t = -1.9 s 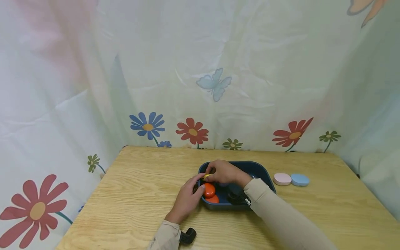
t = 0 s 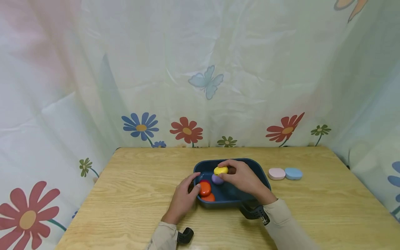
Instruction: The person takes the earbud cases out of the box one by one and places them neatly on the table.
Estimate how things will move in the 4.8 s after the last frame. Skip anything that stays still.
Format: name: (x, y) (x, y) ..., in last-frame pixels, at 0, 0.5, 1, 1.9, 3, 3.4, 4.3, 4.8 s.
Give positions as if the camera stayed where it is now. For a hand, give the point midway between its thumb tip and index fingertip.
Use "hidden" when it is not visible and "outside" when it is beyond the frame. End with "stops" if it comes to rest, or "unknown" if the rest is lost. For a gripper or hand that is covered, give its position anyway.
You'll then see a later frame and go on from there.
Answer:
yellow earbud case: (221, 170) (228, 169) (239, 170) (265, 168) (285, 174) (285, 180) (284, 185) (283, 186)
right hand: (227, 172) (235, 171) (246, 170) (271, 166) (291, 171) (291, 178) (292, 183) (292, 184)

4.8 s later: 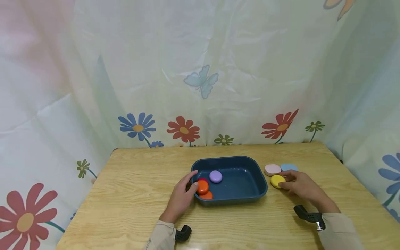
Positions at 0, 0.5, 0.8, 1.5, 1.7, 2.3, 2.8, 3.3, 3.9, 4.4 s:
right hand: (287, 179) (292, 171) (286, 166) (262, 158) (258, 158) (241, 155) (230, 164) (225, 172) (220, 176) (220, 179)

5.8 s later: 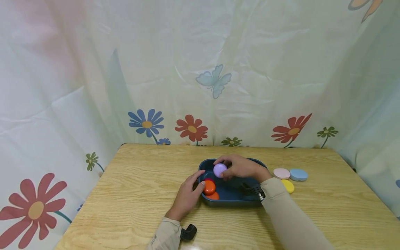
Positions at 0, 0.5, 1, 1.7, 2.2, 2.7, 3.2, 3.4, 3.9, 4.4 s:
purple earbud case: (220, 170) (230, 165) (234, 166) (252, 171) (270, 170) (289, 172) (299, 175) (300, 179) (304, 184) (304, 187)
right hand: (226, 170) (234, 166) (239, 166) (257, 171) (275, 169) (293, 171) (303, 173) (305, 177) (310, 182) (310, 185)

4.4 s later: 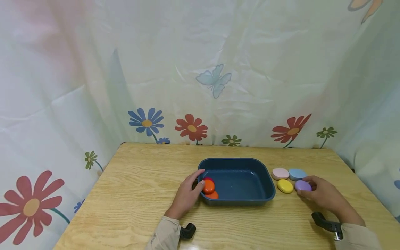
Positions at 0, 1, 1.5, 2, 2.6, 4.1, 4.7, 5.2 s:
glossy orange earbud case: (209, 187) (209, 187) (209, 187) (209, 187) (209, 187) (209, 186) (213, 183) (224, 167)
right hand: (309, 185) (291, 172) (274, 166) (260, 162) (234, 165) (215, 187) (221, 184) (232, 168)

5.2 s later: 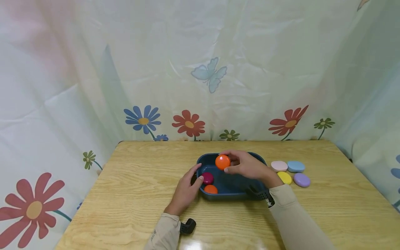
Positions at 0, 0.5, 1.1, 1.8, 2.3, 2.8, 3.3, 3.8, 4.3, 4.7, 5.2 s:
glossy orange earbud case: (223, 162) (232, 162) (250, 167) (277, 175) (285, 180) (288, 189) (290, 191) stops
right hand: (230, 163) (239, 162) (257, 165) (285, 171) (296, 177) (298, 184) (301, 185) (302, 178) (284, 166) (268, 156) (245, 156)

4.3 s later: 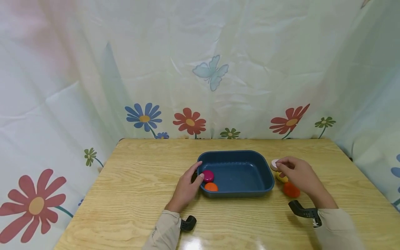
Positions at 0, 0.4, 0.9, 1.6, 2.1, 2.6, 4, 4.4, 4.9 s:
magenta earbud case: (208, 176) (208, 176) (208, 176) (208, 176) (208, 176) (208, 176) (218, 165) (223, 159) (227, 158)
right hand: (284, 165) (269, 155) (245, 155) (223, 164) (215, 172) (215, 175) (225, 163) (229, 157) (233, 157)

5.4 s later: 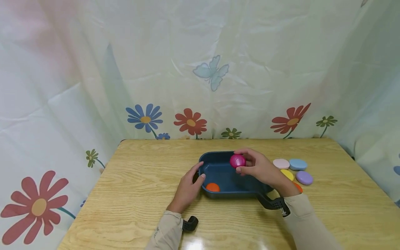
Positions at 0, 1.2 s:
magenta earbud case: (238, 161) (285, 168)
right hand: (244, 162) (292, 167)

